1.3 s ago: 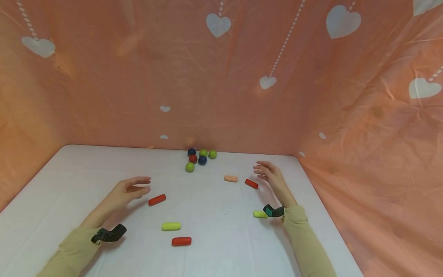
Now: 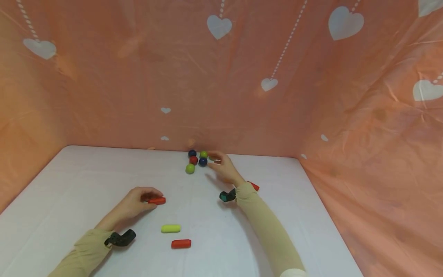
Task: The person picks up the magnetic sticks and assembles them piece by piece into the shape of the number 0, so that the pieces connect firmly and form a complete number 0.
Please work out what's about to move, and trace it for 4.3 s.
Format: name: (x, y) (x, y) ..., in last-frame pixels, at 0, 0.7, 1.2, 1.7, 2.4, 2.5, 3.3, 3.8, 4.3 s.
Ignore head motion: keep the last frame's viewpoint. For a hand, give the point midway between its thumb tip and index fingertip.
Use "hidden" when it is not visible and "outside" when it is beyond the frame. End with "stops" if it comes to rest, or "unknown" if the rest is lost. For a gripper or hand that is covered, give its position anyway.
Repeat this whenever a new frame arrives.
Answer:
red magnetic stick: (157, 201) (157, 200) (160, 197) (172, 190) (188, 190) (189, 189) (196, 186) stops
dark blue magnetic ball: (203, 162) (204, 164) (205, 167) (208, 169) (210, 185) stops
left hand: (157, 202) (157, 202) (159, 197) (171, 190) (184, 188) (186, 187) (191, 183) (187, 181) (184, 170)
right hand: (205, 159) (199, 163) (200, 167) (204, 169) (206, 185) stops

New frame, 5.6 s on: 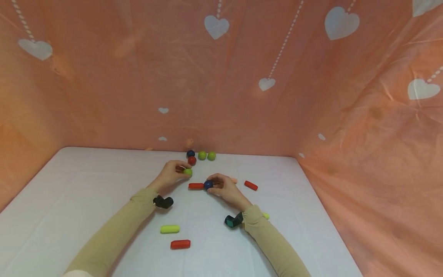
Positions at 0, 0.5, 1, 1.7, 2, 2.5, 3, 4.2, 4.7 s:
green magnetic ball: (188, 172) (178, 180) (182, 186) (185, 181) stops
yellow-green magnetic stick: (170, 229) (170, 229) (170, 229) (170, 229) (170, 229) (170, 229) (170, 229) (170, 216) (177, 197)
left hand: (187, 172) (178, 178) (180, 184) (182, 179) (182, 176) (175, 185) (163, 216) (167, 217) (173, 199)

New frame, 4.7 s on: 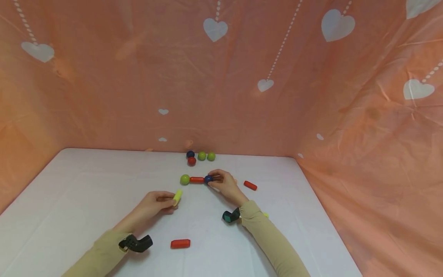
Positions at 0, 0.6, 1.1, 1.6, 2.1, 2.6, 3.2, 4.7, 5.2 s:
yellow-green magnetic stick: (177, 198) (183, 190) stops
red magnetic ball: (191, 162) (191, 162) (191, 162) (191, 162) (191, 162) (191, 162) (190, 162) (175, 198) (176, 202)
left hand: (173, 199) (181, 192) (181, 190) (180, 188) (182, 163) (191, 159) (191, 163) (173, 196) (174, 201)

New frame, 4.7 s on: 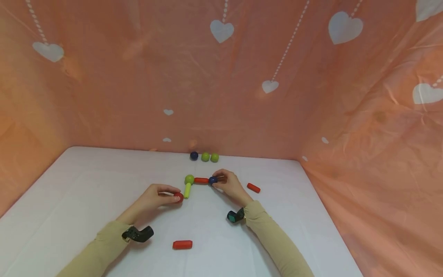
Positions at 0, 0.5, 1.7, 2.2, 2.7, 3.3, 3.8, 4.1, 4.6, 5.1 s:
red magnetic ball: (179, 198) (179, 202) (180, 203) (180, 203) (182, 204) (185, 202) (185, 202) (185, 202) (188, 201) (188, 193)
right hand: (210, 181) (210, 180) (189, 172) (186, 177) (186, 176) (185, 178) (193, 171) (205, 173) (210, 179) (211, 174)

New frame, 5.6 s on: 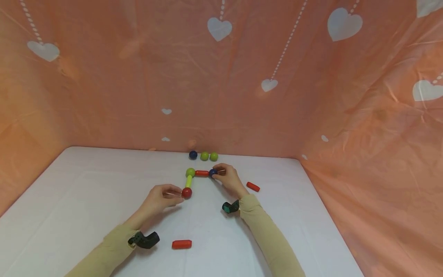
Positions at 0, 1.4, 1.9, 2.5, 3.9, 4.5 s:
red magnetic stick: (182, 245) (182, 212) (182, 205) stops
left hand: (180, 197) (181, 210) (178, 202) stops
right hand: (210, 172) (209, 172) (209, 172) (210, 172) (210, 156) (209, 161)

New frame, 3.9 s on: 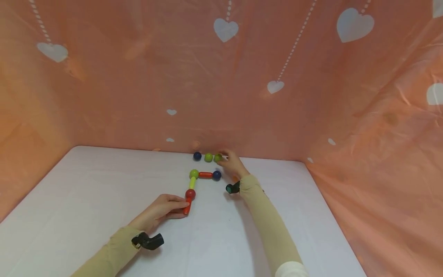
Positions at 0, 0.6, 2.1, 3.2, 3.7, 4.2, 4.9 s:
green magnetic ball: (218, 158) (219, 163) (204, 212) (192, 220) stops
right hand: (214, 158) (213, 163) (200, 211) (188, 220) (187, 220) (201, 217) (256, 211)

